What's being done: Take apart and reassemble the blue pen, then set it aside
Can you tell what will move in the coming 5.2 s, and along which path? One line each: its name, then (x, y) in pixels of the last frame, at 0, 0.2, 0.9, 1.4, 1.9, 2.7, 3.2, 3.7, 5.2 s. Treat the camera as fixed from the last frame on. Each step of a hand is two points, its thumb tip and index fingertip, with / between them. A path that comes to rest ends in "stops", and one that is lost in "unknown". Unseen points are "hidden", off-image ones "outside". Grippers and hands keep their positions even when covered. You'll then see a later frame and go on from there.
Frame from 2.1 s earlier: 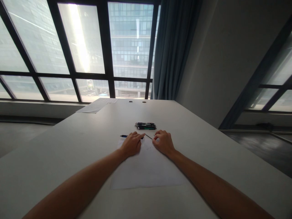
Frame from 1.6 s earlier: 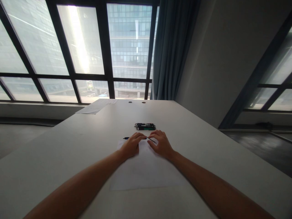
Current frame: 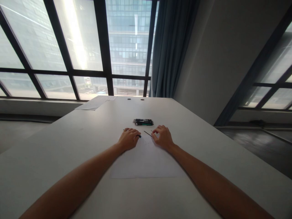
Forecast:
thin ink refill: (149, 134) (148, 134) (151, 128) (156, 125) (149, 129) (146, 132) (146, 130) (146, 133) hidden
left hand: (138, 136)/(141, 135) (137, 136)/(140, 135) (136, 129)/(138, 129) (139, 138)/(139, 137) (135, 131)/(137, 127) (136, 136)/(143, 130) (135, 136)/(143, 129) (136, 138)/(143, 131) (136, 139)/(144, 132)
right hand: (153, 133)/(154, 134) (152, 135)/(152, 136) (155, 129)/(154, 131) (159, 127)/(157, 128) (156, 130)/(155, 131) (150, 132)/(146, 132) (150, 131)/(150, 132) (150, 134)/(148, 135) (148, 133)/(145, 132)

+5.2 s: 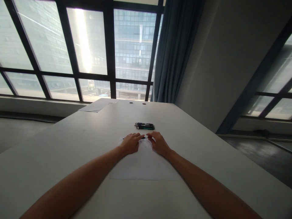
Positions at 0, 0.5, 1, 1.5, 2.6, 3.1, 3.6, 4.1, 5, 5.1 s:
right hand: (149, 137)/(146, 136) (148, 138)/(146, 137) (150, 138)/(148, 135) (150, 139)/(147, 136) (157, 135)/(154, 134) (158, 132)/(156, 132) (153, 135)/(151, 134) (150, 138)/(148, 137) (148, 138)/(147, 140) (147, 138)/(147, 140)

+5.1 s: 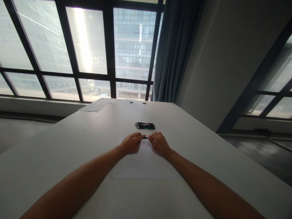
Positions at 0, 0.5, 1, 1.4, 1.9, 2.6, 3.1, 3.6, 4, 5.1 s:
blue pen: (136, 137) (136, 138) (136, 138) (137, 137) (137, 138) (137, 138) (137, 138) (137, 139) (138, 138) (158, 136)
left hand: (141, 141)/(147, 136) (141, 139)/(146, 137) (139, 141)/(146, 138) (139, 141)/(146, 138) (139, 141)/(146, 138) (139, 141)/(147, 138) (139, 142)/(147, 139) (139, 142)/(147, 139) (140, 141)/(147, 138) (141, 139)/(140, 142)
right hand: (148, 137)/(147, 140) (148, 137)/(147, 137) (148, 137)/(149, 140) (148, 138)/(148, 140) (146, 138)/(148, 138) (147, 139)/(148, 138) (148, 138)/(148, 140) (148, 138)/(148, 140) (148, 137)/(149, 141) (147, 140)/(155, 141)

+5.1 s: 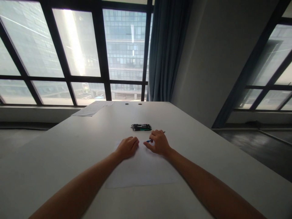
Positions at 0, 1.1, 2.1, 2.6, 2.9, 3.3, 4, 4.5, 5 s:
blue pen: (155, 137) (157, 138) (155, 140) (153, 143) (146, 141) (145, 139) (174, 130) (177, 134) (176, 137)
left hand: (138, 142)/(137, 145) (138, 141)/(138, 145) (138, 141)/(138, 145) (141, 144)/(141, 141) (144, 152)/(148, 143) (144, 152)/(147, 148) (142, 149)/(143, 149) stops
right hand: (144, 142)/(152, 143) (151, 132)/(151, 136) (147, 143)/(149, 144) (147, 136)/(147, 134) (148, 136)/(147, 128) (149, 137)/(145, 128) (171, 130)/(171, 126) (174, 132)/(174, 133) (154, 130)/(153, 129)

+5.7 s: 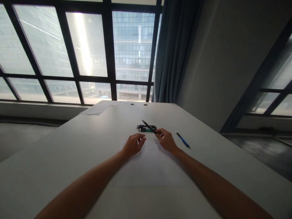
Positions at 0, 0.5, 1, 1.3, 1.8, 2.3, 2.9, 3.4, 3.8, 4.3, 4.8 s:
black pen: (149, 127) (138, 134) (147, 140) (149, 136) (148, 138) (149, 137) (150, 142) (148, 137) (142, 142) (141, 141) (140, 140)
left hand: (145, 139)/(146, 138) (139, 134)/(141, 134) (147, 144)/(146, 139) (144, 140)/(142, 138) (147, 142)/(143, 140) (142, 137)/(137, 144) (150, 147)/(148, 144) (145, 141)/(149, 135) (147, 144)/(145, 142) stops
right hand: (156, 134)/(155, 133) (151, 139)/(150, 137) (151, 139)/(150, 137) (156, 135)/(155, 135) (156, 137)/(153, 136) (156, 136)/(155, 137) (153, 139)/(153, 138) (150, 139)/(151, 141) (150, 141)/(150, 146) (148, 143)/(147, 139) (148, 142)/(149, 141)

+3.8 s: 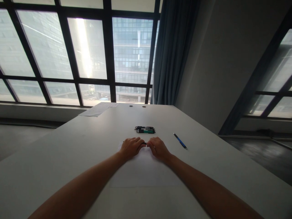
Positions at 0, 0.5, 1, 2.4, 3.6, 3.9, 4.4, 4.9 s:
small black pen tip cone: hidden hidden hidden (151, 139) (147, 144) (155, 137) (158, 138) hidden
right hand: (147, 142)/(148, 148) (145, 144)/(145, 140) (146, 143)/(147, 142) (151, 141)/(150, 139) (147, 144)/(146, 145) (159, 138)/(155, 139) (163, 139)/(159, 142) (152, 142)/(149, 141)

